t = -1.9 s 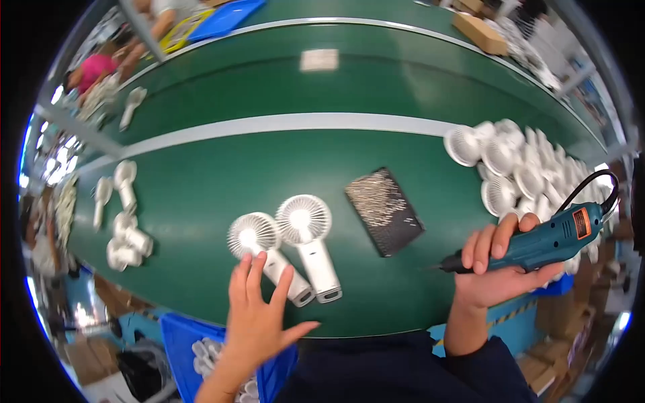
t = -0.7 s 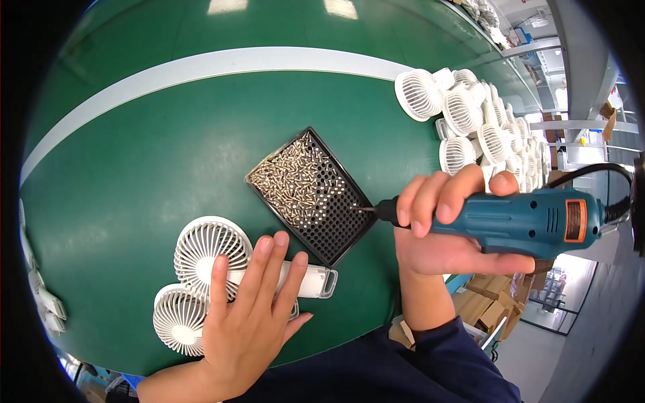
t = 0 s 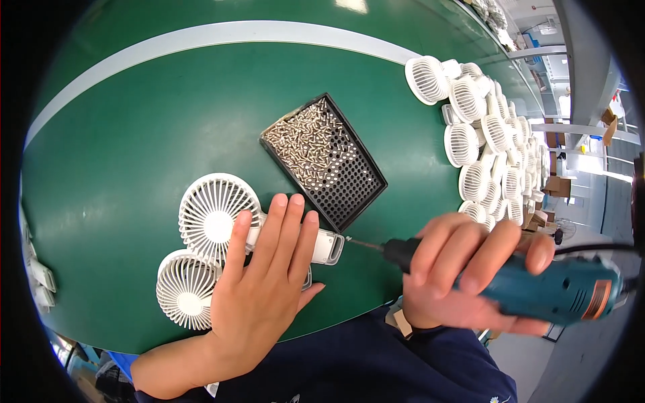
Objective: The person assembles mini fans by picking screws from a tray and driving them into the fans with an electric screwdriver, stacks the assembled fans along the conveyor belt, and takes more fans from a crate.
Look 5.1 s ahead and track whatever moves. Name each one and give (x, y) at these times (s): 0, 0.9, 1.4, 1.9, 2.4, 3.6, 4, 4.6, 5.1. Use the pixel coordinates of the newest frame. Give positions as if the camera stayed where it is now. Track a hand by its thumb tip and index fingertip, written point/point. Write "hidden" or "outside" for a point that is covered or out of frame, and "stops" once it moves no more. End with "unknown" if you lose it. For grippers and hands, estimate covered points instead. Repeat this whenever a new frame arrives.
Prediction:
teal electric screwdriver: (519, 282) (493, 285) (511, 204) (507, 181) (505, 172) (518, 302) (458, 355) (459, 348) (542, 342)
white mini fan: (214, 288) (212, 290) (213, 291) hidden hidden (213, 291) (211, 291) (209, 292) (231, 286)
right hand: (534, 342)/(548, 253) (511, 342)/(500, 253) (540, 273)/(539, 168) (528, 247)/(507, 136) (537, 225)/(511, 132) (544, 351)/(564, 272) (466, 396)/(476, 346) (461, 390)/(454, 333) (537, 349)/(524, 374)

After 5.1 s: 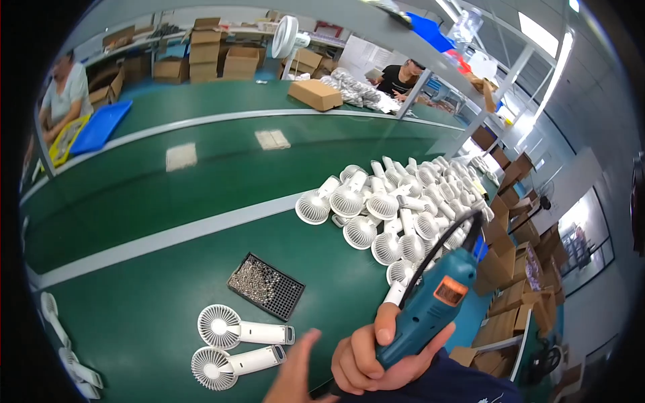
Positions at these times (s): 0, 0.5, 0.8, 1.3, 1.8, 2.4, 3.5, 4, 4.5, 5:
teal electric screwdriver: (423, 314) (599, 247) (593, 264) (570, 298) (531, 287) (452, 290) (361, 251) (365, 244) (355, 260) (334, 292)
white mini fan: (242, 329) (242, 329) (242, 329) (242, 329) (242, 329) (242, 329) (219, 331) stops
white mini fan: (235, 365) (235, 365) (235, 365) (235, 365) (235, 365) (235, 365) (259, 352) (260, 347) (261, 344) (266, 338)
left hand: (346, 387)/(315, 338) (280, 387)/(272, 380) (218, 371)/(209, 363) (227, 392)/(219, 388) (241, 400)/(237, 402) (360, 390)/(362, 369) (269, 363)/(246, 347) (269, 359)/(245, 343) (270, 357)/(245, 343) (272, 351)/(251, 345)
right hand: (455, 322)/(389, 337) (615, 251)/(606, 229) (607, 262)/(601, 251) (580, 299)/(569, 290) (546, 285)/(529, 261) (478, 306)/(447, 258) (396, 278)/(343, 233) (403, 265)/(346, 228) (385, 301)/(333, 246) (372, 322)/(319, 273)

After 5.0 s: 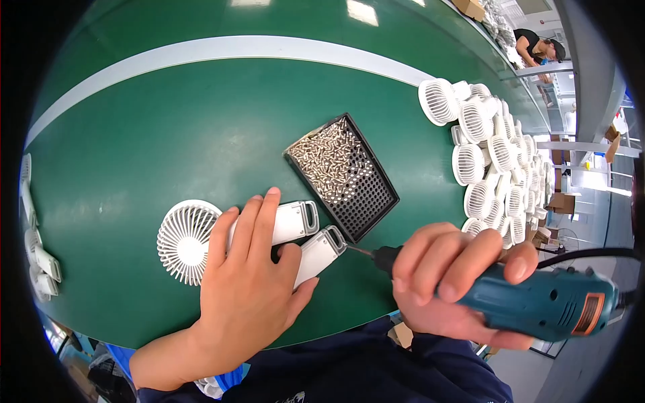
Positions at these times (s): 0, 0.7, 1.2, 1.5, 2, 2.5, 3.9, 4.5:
teal electric screwdriver: (509, 292) (483, 294) (488, 226) (487, 230) (494, 305) (473, 321) (437, 344) (417, 334)
white mini fan: (230, 234) (227, 235) (226, 235) (225, 235) (224, 234) (223, 235) (453, 131) (459, 151)
white mini fan: (305, 264) (307, 262) (306, 261) (307, 261) (308, 260) (305, 260) (474, 177) (468, 200)
right hand: (520, 353)/(528, 264) (498, 355)/(485, 265) (505, 302)/(480, 181) (496, 304)/(475, 180) (510, 360)/(509, 279) (479, 370)/(470, 296) (439, 364)/(412, 345) (427, 354)/(388, 334)

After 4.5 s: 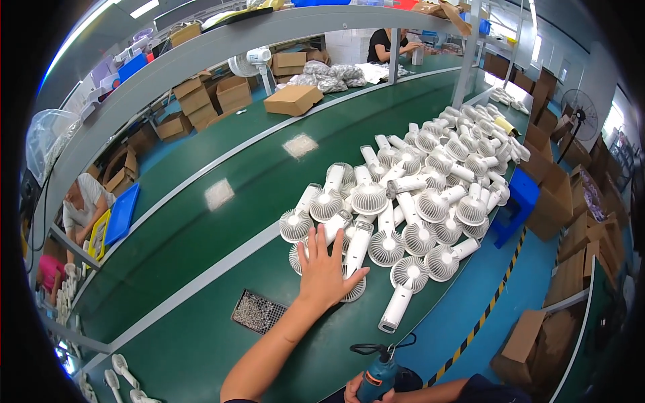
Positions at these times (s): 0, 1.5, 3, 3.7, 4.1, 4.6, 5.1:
teal electric screwdriver: (377, 381) (337, 341) (289, 305) (254, 302) (249, 305) (242, 313) (232, 333)
white mini fan: (124, 370) (126, 376) (220, 347) (233, 346) stops
white mini fan: (145, 401) (145, 401) (204, 362) (208, 362) stops
left hand: (364, 269)/(337, 230) (156, 363)/(148, 369) (276, 364)/(242, 344) (266, 371)/(247, 347) (267, 365)/(248, 342) (268, 362)/(246, 340) (267, 361)/(245, 338)
right hand: (393, 394)/(351, 389) (361, 353)/(327, 354) (289, 319)/(292, 319) (273, 333)/(240, 288) (263, 332)/(235, 293) (256, 342)/(229, 298) (234, 357)/(218, 319)

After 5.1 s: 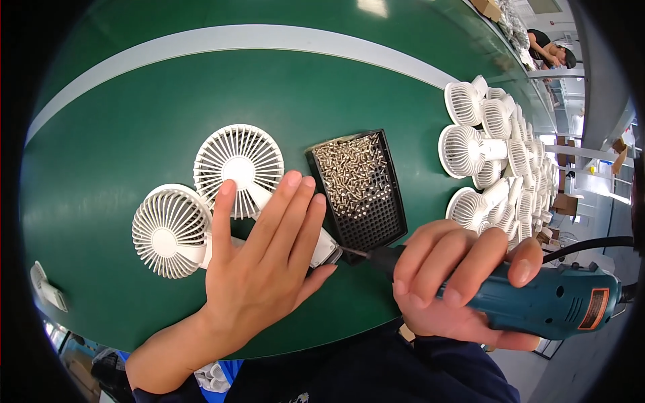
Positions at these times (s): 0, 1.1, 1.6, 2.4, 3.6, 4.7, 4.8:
teal electric screwdriver: (514, 292) (520, 271) (516, 256) (482, 334) (496, 306) (518, 306) (520, 261)
right hand: (530, 351)/(533, 264) (534, 335)/(535, 235) (519, 325)/(508, 216) (497, 385)/(500, 320) (529, 350)/(520, 290) (525, 364)/(539, 285) (541, 322)/(545, 227)

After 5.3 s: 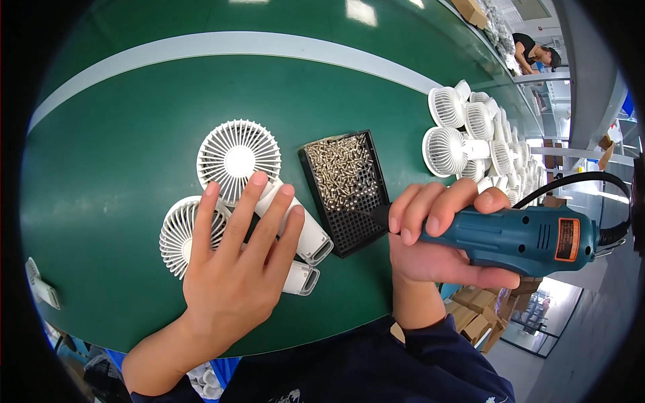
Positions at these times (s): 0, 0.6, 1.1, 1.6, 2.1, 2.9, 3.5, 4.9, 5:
teal electric screwdriver: (494, 235) (494, 312) (459, 336) (448, 342) (500, 243) (502, 255) (456, 336) (458, 242) (457, 236)
white mini fan: (227, 253) (230, 254) (228, 255) (229, 254) (230, 254) (227, 256) (230, 253) (194, 225) (193, 209)
left hand: (271, 244)/(283, 215) (285, 245)/(290, 209) (275, 246)/(291, 208) (276, 245)/(292, 207) (283, 247)/(288, 209) (280, 245)/(285, 209) (276, 244)/(292, 208) (291, 276)/(250, 224) (285, 243)/(239, 210)
right hand: (511, 296)/(489, 195) (528, 358)/(531, 287) (470, 388)/(463, 317) (453, 395)/(441, 331) (521, 303)/(511, 206) (533, 306)/(527, 215) (487, 376)/(460, 322) (473, 269)/(435, 226) (468, 262)/(429, 224)

